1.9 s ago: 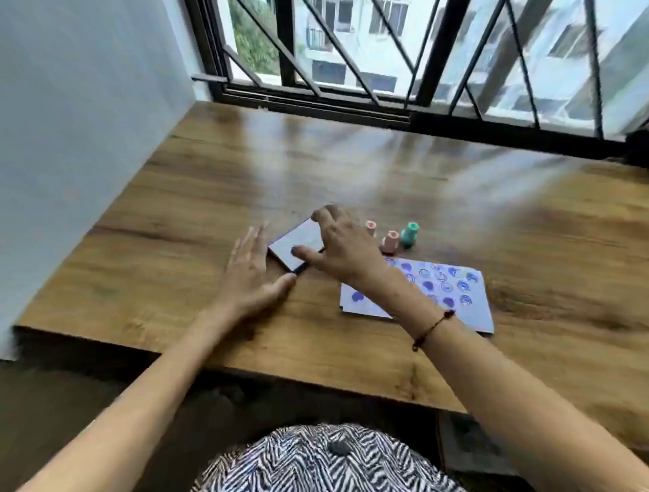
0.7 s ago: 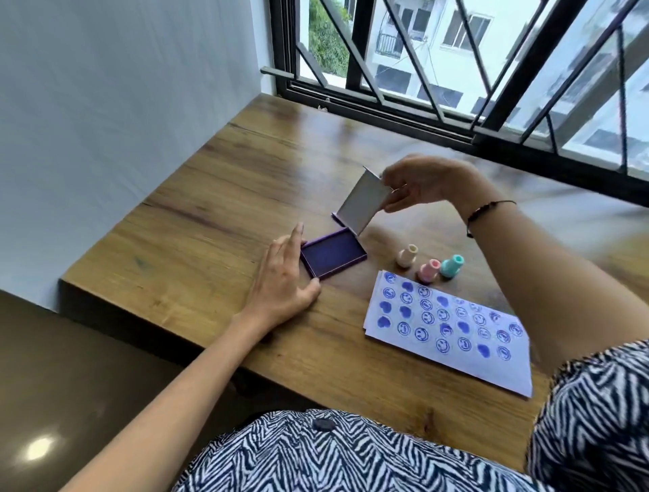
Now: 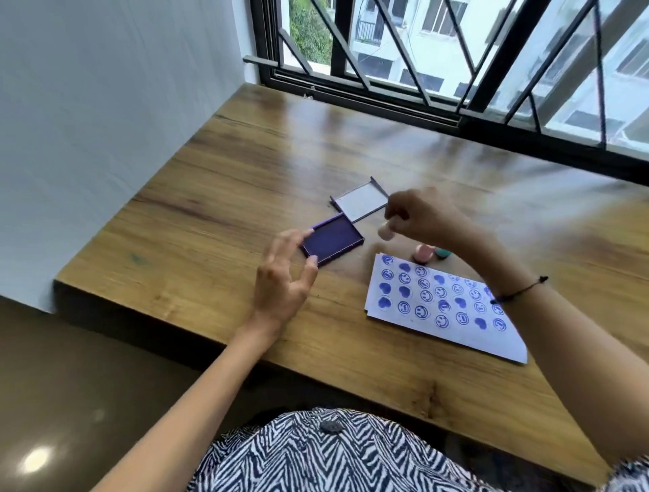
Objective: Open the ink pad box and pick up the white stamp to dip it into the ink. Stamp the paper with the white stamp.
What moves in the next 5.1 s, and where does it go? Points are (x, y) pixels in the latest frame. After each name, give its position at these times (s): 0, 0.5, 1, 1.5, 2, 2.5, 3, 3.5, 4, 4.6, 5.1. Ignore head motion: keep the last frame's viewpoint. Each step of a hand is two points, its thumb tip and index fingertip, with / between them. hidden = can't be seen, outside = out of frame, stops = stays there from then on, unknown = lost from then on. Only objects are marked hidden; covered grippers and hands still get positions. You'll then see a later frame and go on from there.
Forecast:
white stamp: (387, 230) (327, 251) (335, 228) (326, 241) (324, 240) (506, 296) (531, 335) (509, 343) (503, 343) (522, 339) (549, 338)
white stamp cap: (384, 233) (318, 249) (295, 248) (305, 251) (306, 250) (427, 294) (491, 327) (486, 326) (486, 328) (486, 330) (487, 323)
left hand: (314, 254)/(310, 231) (322, 256)/(321, 244) (298, 252)/(300, 249) (309, 254)/(308, 248) (309, 252)/(309, 248) (428, 303)/(426, 291) (492, 334)/(492, 322) (487, 332)/(489, 317) (488, 333)/(486, 320) (488, 336)/(487, 324) (487, 329)/(489, 311)
right hand: (393, 220)/(388, 217) (329, 249)/(325, 243) (340, 223)/(333, 221) (333, 238)/(325, 236) (329, 237)/(323, 235) (497, 288)/(505, 285) (524, 334)/(524, 324) (514, 340)/(513, 332) (513, 340)/(506, 335) (527, 340)/(513, 330) (543, 336)/(544, 329)

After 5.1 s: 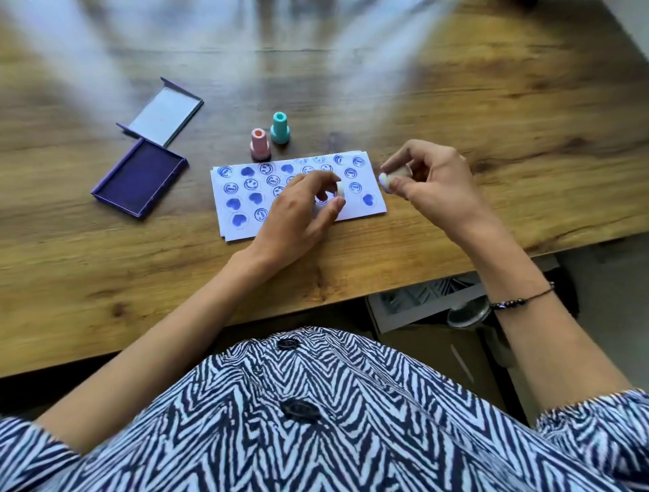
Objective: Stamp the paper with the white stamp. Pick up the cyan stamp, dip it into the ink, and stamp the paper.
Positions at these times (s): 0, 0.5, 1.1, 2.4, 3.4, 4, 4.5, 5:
white stamp: (392, 178) (381, 178) (320, 172) (351, 122) stops
cyan stamp: (280, 128) (280, 128) (280, 128) (248, 134) (136, 175) (109, 170) (126, 156) (383, 183)
white stamp cap: (340, 190) (336, 186) (306, 176) hidden (349, 130) stops
cyan stamp cap: (280, 136) (280, 136) (280, 136) (239, 141) (122, 204) (102, 210) (127, 203) (326, 178)
left hand: (339, 196)/(336, 178) (338, 192)/(340, 181) (306, 177)/(310, 178) (231, 163)/(226, 146) (118, 207)/(110, 199) (99, 213)/(93, 206) (126, 209)/(118, 199) (321, 186)/(319, 176)
right hand: (386, 178)/(384, 171) (372, 181)/(374, 169) (305, 171)/(308, 167) (241, 137)/(230, 124) (138, 178)/(126, 172) (109, 178)/(100, 180) (121, 162)/(106, 161) (377, 189)/(373, 173)

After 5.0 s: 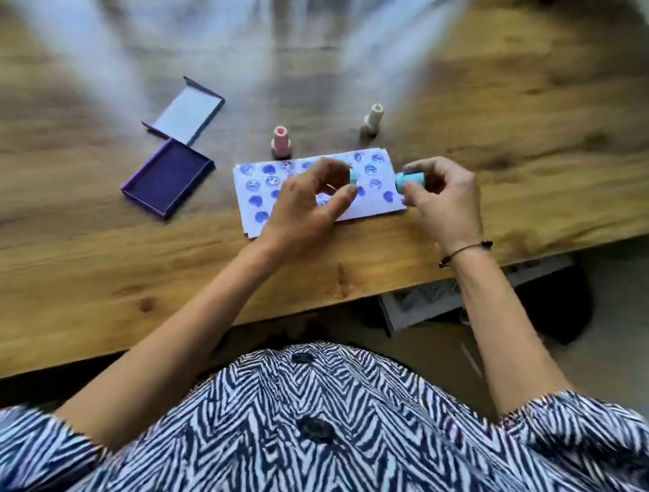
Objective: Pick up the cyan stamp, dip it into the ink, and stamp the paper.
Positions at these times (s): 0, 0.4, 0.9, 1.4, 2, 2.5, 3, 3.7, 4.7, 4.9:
cyan stamp: (410, 182) (390, 198) (376, 202) (374, 201) (422, 169) (413, 192) (289, 163) (169, 170) (373, 182) (372, 196)
cyan stamp cap: (353, 177) (364, 179) (355, 174) (359, 177) (354, 175) (351, 174) (212, 155) (124, 180) (334, 190) (338, 193)
left hand: (351, 184)/(348, 175) (364, 187)/(359, 178) (357, 180)/(351, 173) (358, 183)/(353, 173) (354, 181)/(347, 168) (355, 181)/(348, 166) (219, 160)/(214, 155) (131, 179)/(132, 184) (336, 198)/(332, 177) (342, 199)/(336, 179)
right hand: (404, 188)/(401, 172) (385, 201)/(383, 189) (382, 194)/(376, 191) (381, 203)/(373, 196) (414, 171)/(407, 159) (405, 190)/(408, 179) (284, 171)/(281, 156) (165, 164)/(154, 163) (369, 189)/(367, 175) (371, 202)/(368, 192)

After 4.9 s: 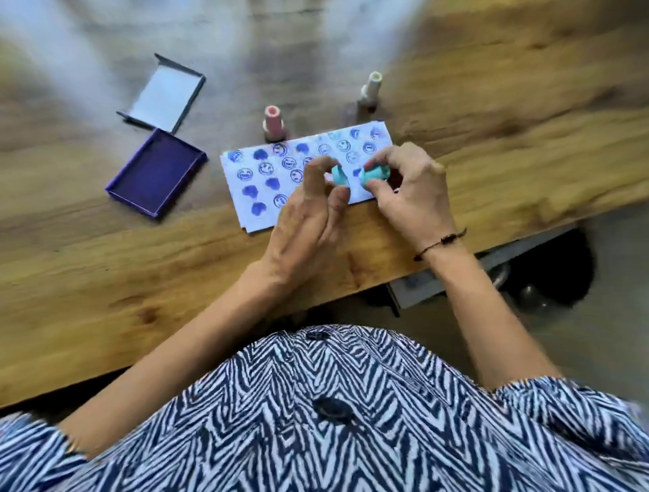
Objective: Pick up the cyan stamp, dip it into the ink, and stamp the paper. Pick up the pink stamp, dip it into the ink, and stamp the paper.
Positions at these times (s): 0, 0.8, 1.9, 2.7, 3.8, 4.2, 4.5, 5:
cyan stamp: (374, 175) (359, 187) (417, 154) (368, 184) (341, 124) (345, 105) (347, 93) (347, 93)
pink stamp: (273, 123) (273, 123) (273, 123) (273, 123) (273, 123) (273, 123) (257, 128) (224, 138)
cyan stamp cap: (339, 177) (334, 177) (321, 168) (349, 187) (330, 131) (339, 113) (345, 102) (345, 102)
left hand: (344, 182)/(334, 161) (337, 180)/(332, 163) (323, 174)/(316, 159) (351, 188)/(349, 180) (298, 133)/(310, 158) (261, 128)/(280, 145) (243, 144)/(255, 147) (214, 143)/(218, 146)
right hand: (372, 183)/(368, 171) (368, 184)/(357, 177) (412, 163)/(407, 147) (362, 186)/(358, 172) (345, 127)/(332, 114) (338, 92)/(331, 72) (261, 121)/(258, 113) (211, 136)/(215, 128)

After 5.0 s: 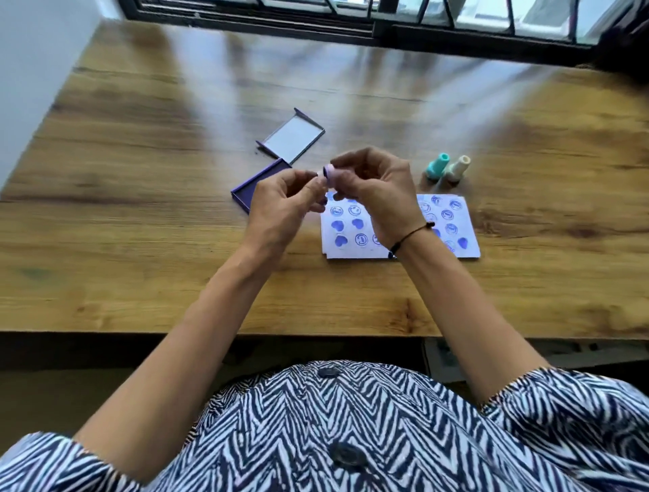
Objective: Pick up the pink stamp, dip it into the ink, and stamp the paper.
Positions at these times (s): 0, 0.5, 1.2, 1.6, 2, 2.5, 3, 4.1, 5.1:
pink stamp: (336, 175) (265, 191) (263, 174) (262, 164) (341, 196) (436, 234) (420, 245) hidden (434, 223)
pink stamp cap: (320, 179) (228, 194) (232, 197) (231, 199) (226, 197) (395, 253) (388, 245) (399, 263) (396, 227)
left hand: (328, 177)/(329, 180) (228, 195)/(227, 193) (230, 193)/(229, 192) (231, 196)/(231, 194) (228, 190)/(226, 189) (398, 260)/(396, 238) (396, 252)/(391, 233) (406, 267)/(397, 246) (404, 232)/(414, 226)
right hand: (327, 172)/(333, 167) (272, 171)/(265, 168) (271, 184)/(260, 184) (269, 169)/(254, 170) (268, 180)/(254, 181) (431, 230)/(431, 226) (422, 241)/(418, 236) (413, 248)/(410, 244) (449, 219)/(445, 215)

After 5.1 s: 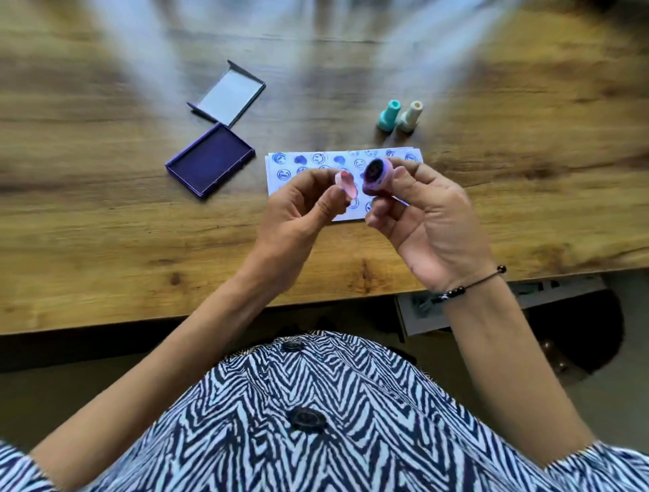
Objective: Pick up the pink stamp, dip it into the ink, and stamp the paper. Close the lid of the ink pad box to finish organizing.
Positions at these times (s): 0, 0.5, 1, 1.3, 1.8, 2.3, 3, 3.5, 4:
white ink pad lid: (228, 96) (228, 96) (228, 96) (228, 96) (211, 96) (247, 64) (234, 99) (224, 145) (217, 159)
pink stamp: (379, 175) (357, 163) (351, 141) (348, 129) (344, 113) stops
pink stamp cap: (346, 185) (337, 164) (339, 145) (341, 135) (342, 120) stops
left hand: (345, 188)/(354, 181) (333, 161)/(340, 166) (267, 123)/(272, 135) (244, 129)/(253, 141) (210, 140)/(220, 142) (239, 111)/outside (224, 153)/(230, 31) (196, 196)/(175, 66) (183, 193)/(135, 92)
right hand: (387, 170)/(382, 165) (336, 155)/(341, 155) (350, 99)/(343, 96) (275, 87)/(297, 66) (187, 102)/(222, 61) outside/(215, 58) (258, 33)/(280, 55) (205, 181)/(246, 120) (205, 196)/(231, 146)

